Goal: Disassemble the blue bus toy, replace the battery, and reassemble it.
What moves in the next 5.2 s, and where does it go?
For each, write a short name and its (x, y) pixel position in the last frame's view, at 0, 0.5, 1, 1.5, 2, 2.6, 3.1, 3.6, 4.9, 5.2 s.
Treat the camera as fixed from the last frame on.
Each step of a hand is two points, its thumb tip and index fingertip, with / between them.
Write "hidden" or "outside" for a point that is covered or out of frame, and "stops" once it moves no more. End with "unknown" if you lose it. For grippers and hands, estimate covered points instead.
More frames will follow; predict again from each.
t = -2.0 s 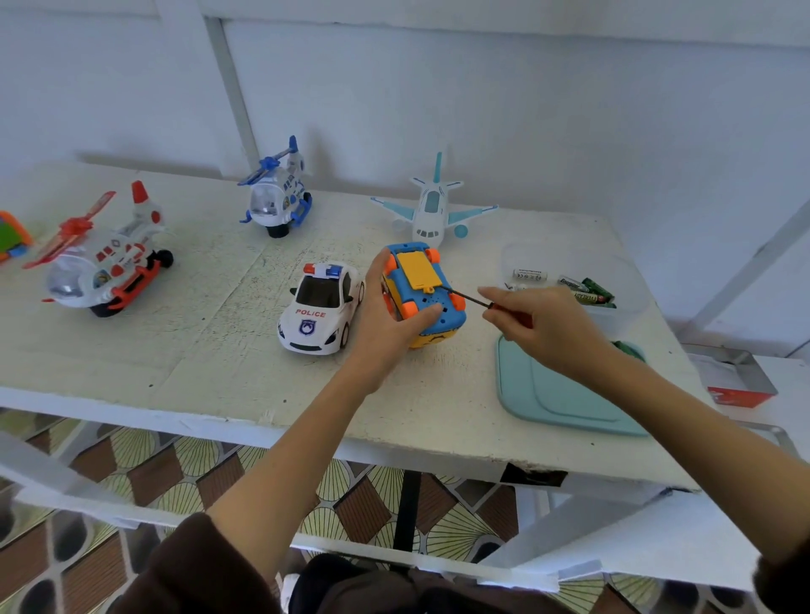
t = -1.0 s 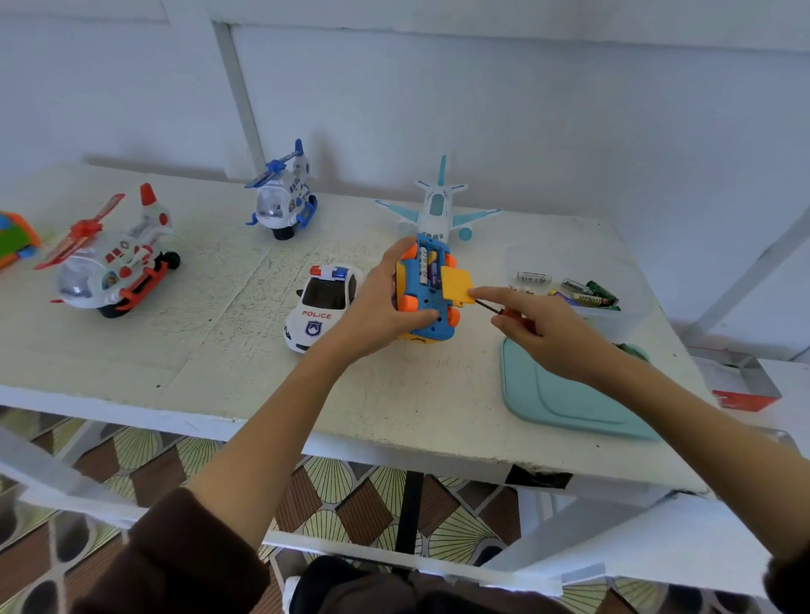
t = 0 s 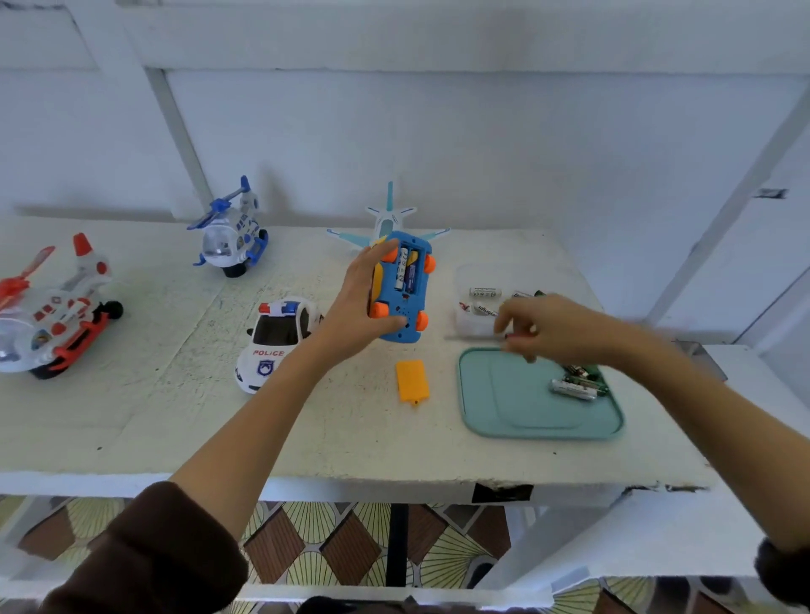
blue and yellow toy bus: (401, 287) (443, 278) (476, 261) (498, 246) (503, 228) (494, 227) (494, 239) (503, 239) (402, 206) (359, 241)
red-handled screwdriver: (504, 337) (531, 261) (561, 247) (591, 238) (574, 248) (544, 251) (562, 229) (574, 227) (469, 294) (400, 341)
purple battery: (411, 270) (457, 262) (491, 252) (513, 244) (512, 310) (512, 310) (512, 310) (512, 310) hidden hidden
white battery with dark lettering: (401, 268) (447, 259) (482, 250) (507, 237) (509, 213) (495, 208) (501, 224) (512, 233) hidden hidden
left hand: (400, 320)/(395, 253) (441, 311)/(444, 239) (458, 290)/(494, 222) (476, 270)/(515, 218) (493, 260)/(519, 192) (493, 256)/(491, 195) (486, 270)/(504, 203) (486, 265)/(520, 213) (401, 243)/(394, 180) (368, 275)/(339, 205)
right hand: (498, 341)/(495, 336) (520, 266)/(526, 263) (555, 243)/(564, 246) (587, 243)/(598, 247) (562, 249)/(575, 256) (533, 254)/(547, 263) (556, 231)/(568, 245) (569, 228)/(584, 238) (480, 304)/(463, 303) (407, 339)/(394, 335)

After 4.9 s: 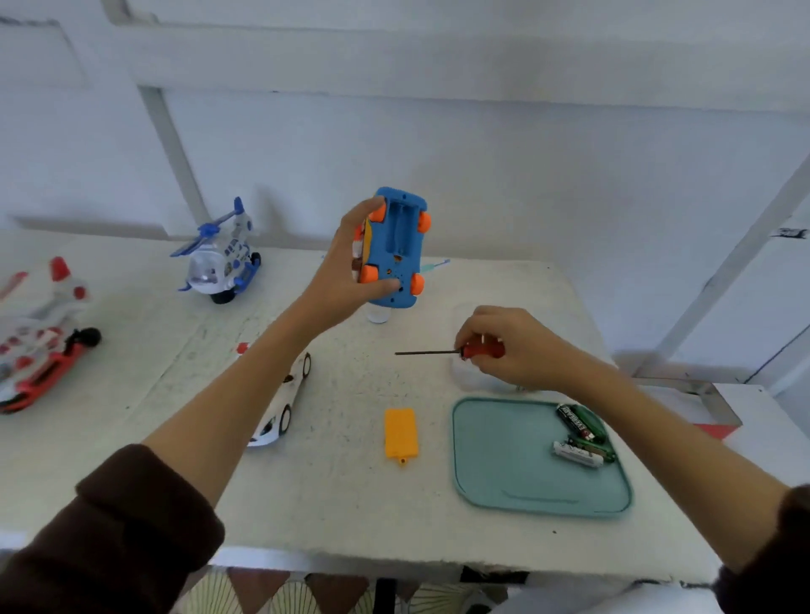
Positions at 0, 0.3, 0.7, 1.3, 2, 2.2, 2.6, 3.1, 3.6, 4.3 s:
blue and yellow toy bus: (395, 247) (346, 285) (328, 313) (485, 328) (513, 376) (515, 384) (516, 387) (521, 373) (517, 371) (513, 372)
red-handled screwdriver: (463, 351) (384, 395) (371, 397) (387, 404) stops
white battery: (577, 453) (578, 451) (579, 449) (581, 445) (583, 390) (547, 371) (536, 350) (531, 344) (529, 349) (525, 351)
left hand: (393, 286)/(387, 219) (354, 322)/(325, 244) (339, 348)/(307, 270) (486, 367)/(464, 281) (517, 414)/(501, 328) (521, 425)/(500, 337) (523, 428)/(504, 338) (525, 415)/(503, 325) (516, 413)/(502, 327) (508, 415)/(499, 333)
right hand: (477, 355)/(458, 352) (396, 386)/(383, 381) (387, 388)/(376, 378) (556, 453)/(545, 430) (579, 386)/(589, 382) (546, 364)/(535, 356) (530, 345)/(545, 326) (529, 345)/(535, 342) (580, 384)/(574, 361) (588, 426)/(573, 410)

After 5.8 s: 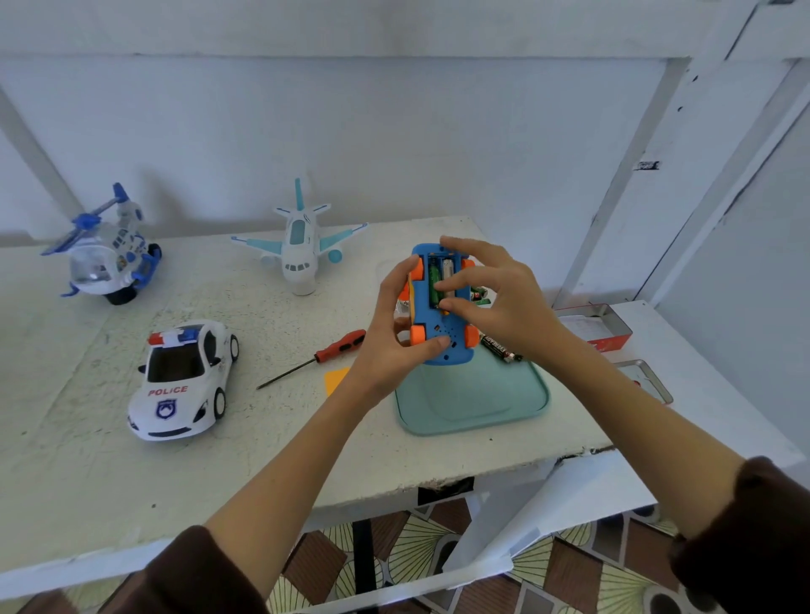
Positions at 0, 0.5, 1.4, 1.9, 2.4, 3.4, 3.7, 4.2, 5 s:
blue and yellow toy bus: (442, 304) (439, 307) (254, 325) (245, 345) (297, 361) (296, 362) (296, 364) (294, 363) (291, 358)
yellow battery cover: (334, 380) (334, 380) (334, 397) (329, 397) (327, 310) (281, 339) (282, 343) (283, 341) (275, 338)
white battery: (448, 275) (449, 276) (252, 299) (241, 319) (297, 335) hidden hidden hidden hidden
green battery: (435, 281) (436, 281) (231, 308) (221, 329) (282, 342) hidden hidden hidden hidden
left hand: (445, 338)/(421, 263) (441, 343)/(424, 264) (271, 353)/(207, 285) (266, 376)/(199, 310) (308, 390)/(258, 325) (315, 394)/(259, 330) (312, 395)/(260, 330) (312, 393)/(257, 330) (302, 389)/(250, 330)
right hand: (443, 302)/(436, 290) (439, 303)/(439, 297) (351, 390)/(341, 376) (336, 396)/(337, 386) (352, 322)/(340, 297) (312, 357)/(299, 327) (303, 347)/(294, 322) (310, 360)/(297, 334) (306, 345)/(288, 326)

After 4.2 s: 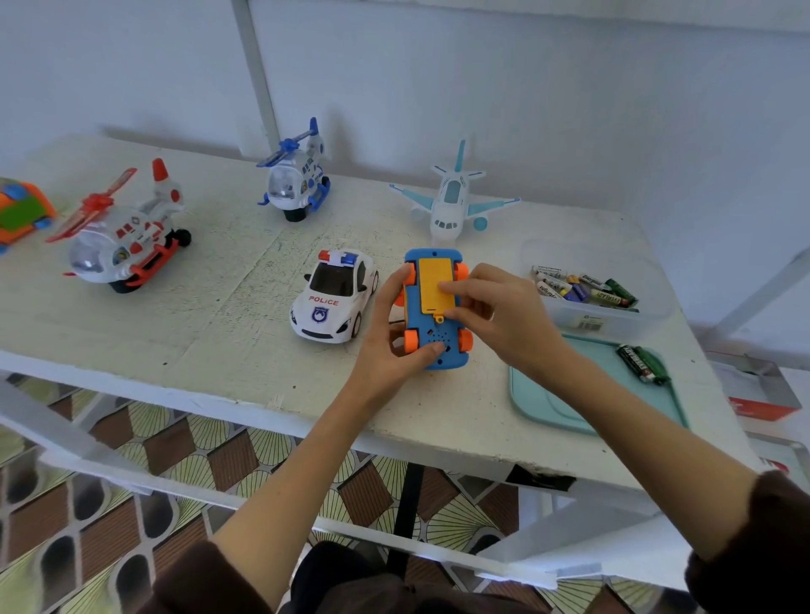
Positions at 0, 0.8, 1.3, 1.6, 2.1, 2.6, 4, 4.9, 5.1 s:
blue and yellow toy bus: (435, 309) (431, 304) (378, 267) (379, 269) (429, 281) (439, 292) stops
yellow battery cover: (437, 285) (431, 280) (374, 242) (374, 243) (432, 260) (445, 273) (444, 272) (438, 269) (446, 273)
red-handled screwdriver: hidden hidden (447, 312) (448, 313) (540, 292) (523, 331) (516, 296) (511, 295) (518, 292)
left hand: (444, 341)/(411, 269) (433, 335)/(404, 268) (384, 308)/(346, 241) (386, 309)/(345, 240) (436, 312)/(412, 250) (442, 322)/(421, 253) (443, 322)/(421, 255) (440, 319)/(413, 256) (447, 324)/(425, 256)
right hand: (449, 311)/(443, 284) (449, 296)/(436, 275) (460, 310)/(443, 284) (457, 313)/(458, 302) (538, 302)/(542, 285) (531, 329)/(521, 322) (514, 280)/(533, 268) (505, 278)/(538, 279) (511, 284)/(532, 267)

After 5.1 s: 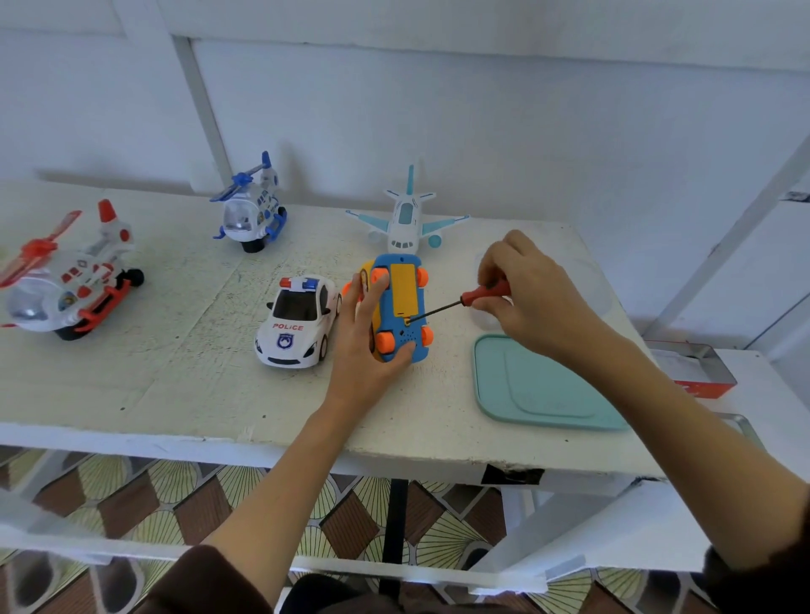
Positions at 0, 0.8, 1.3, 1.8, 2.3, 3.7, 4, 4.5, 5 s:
blue and yellow toy bus: (397, 308) (391, 304) (393, 304) (396, 305) (381, 237) (187, 185) (19, 117) outside (55, 180)
yellow battery cover: (404, 289) (394, 285) (396, 287) (398, 286) (386, 217) hidden hidden hidden hidden
red-handled screwdriver: (467, 299) (465, 303) (460, 298) (473, 320) (512, 289) (413, 371) stops
left hand: (410, 337)/(383, 275) (404, 333)/(370, 274) (407, 335)/(373, 275) (408, 334)/(375, 274) (392, 276)/(358, 199) (227, 242)/(123, 129) (42, 170)/outside outside (81, 211)/(46, 178)
right hand: (464, 293)/(481, 276) (462, 291)/(486, 287) (450, 300)/(472, 276) (454, 328)/(479, 315) (508, 298)/(509, 291) (177, 135)/(189, 128) (55, 88)/(42, 73) outside (74, 150)/(81, 166)

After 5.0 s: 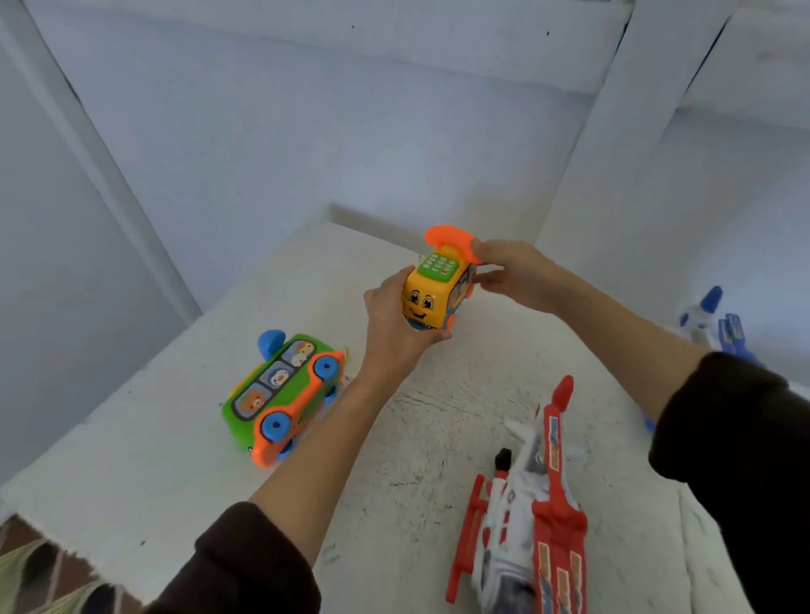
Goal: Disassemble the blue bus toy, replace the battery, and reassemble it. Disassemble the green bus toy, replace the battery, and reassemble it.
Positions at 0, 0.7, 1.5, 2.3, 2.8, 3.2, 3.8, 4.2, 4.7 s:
green and orange toy bus: (283, 395) (283, 395) (285, 389) (365, 309) outside outside outside outside outside
left hand: (452, 329)/(417, 272) (438, 341)/(403, 285) (291, 452)/(225, 369) (312, 373)/(290, 322) outside outside unknown
right hand: (466, 245)/(460, 262) (468, 265)/(465, 261) (323, 410)/(230, 346) (388, 323)/(352, 209) outside unknown

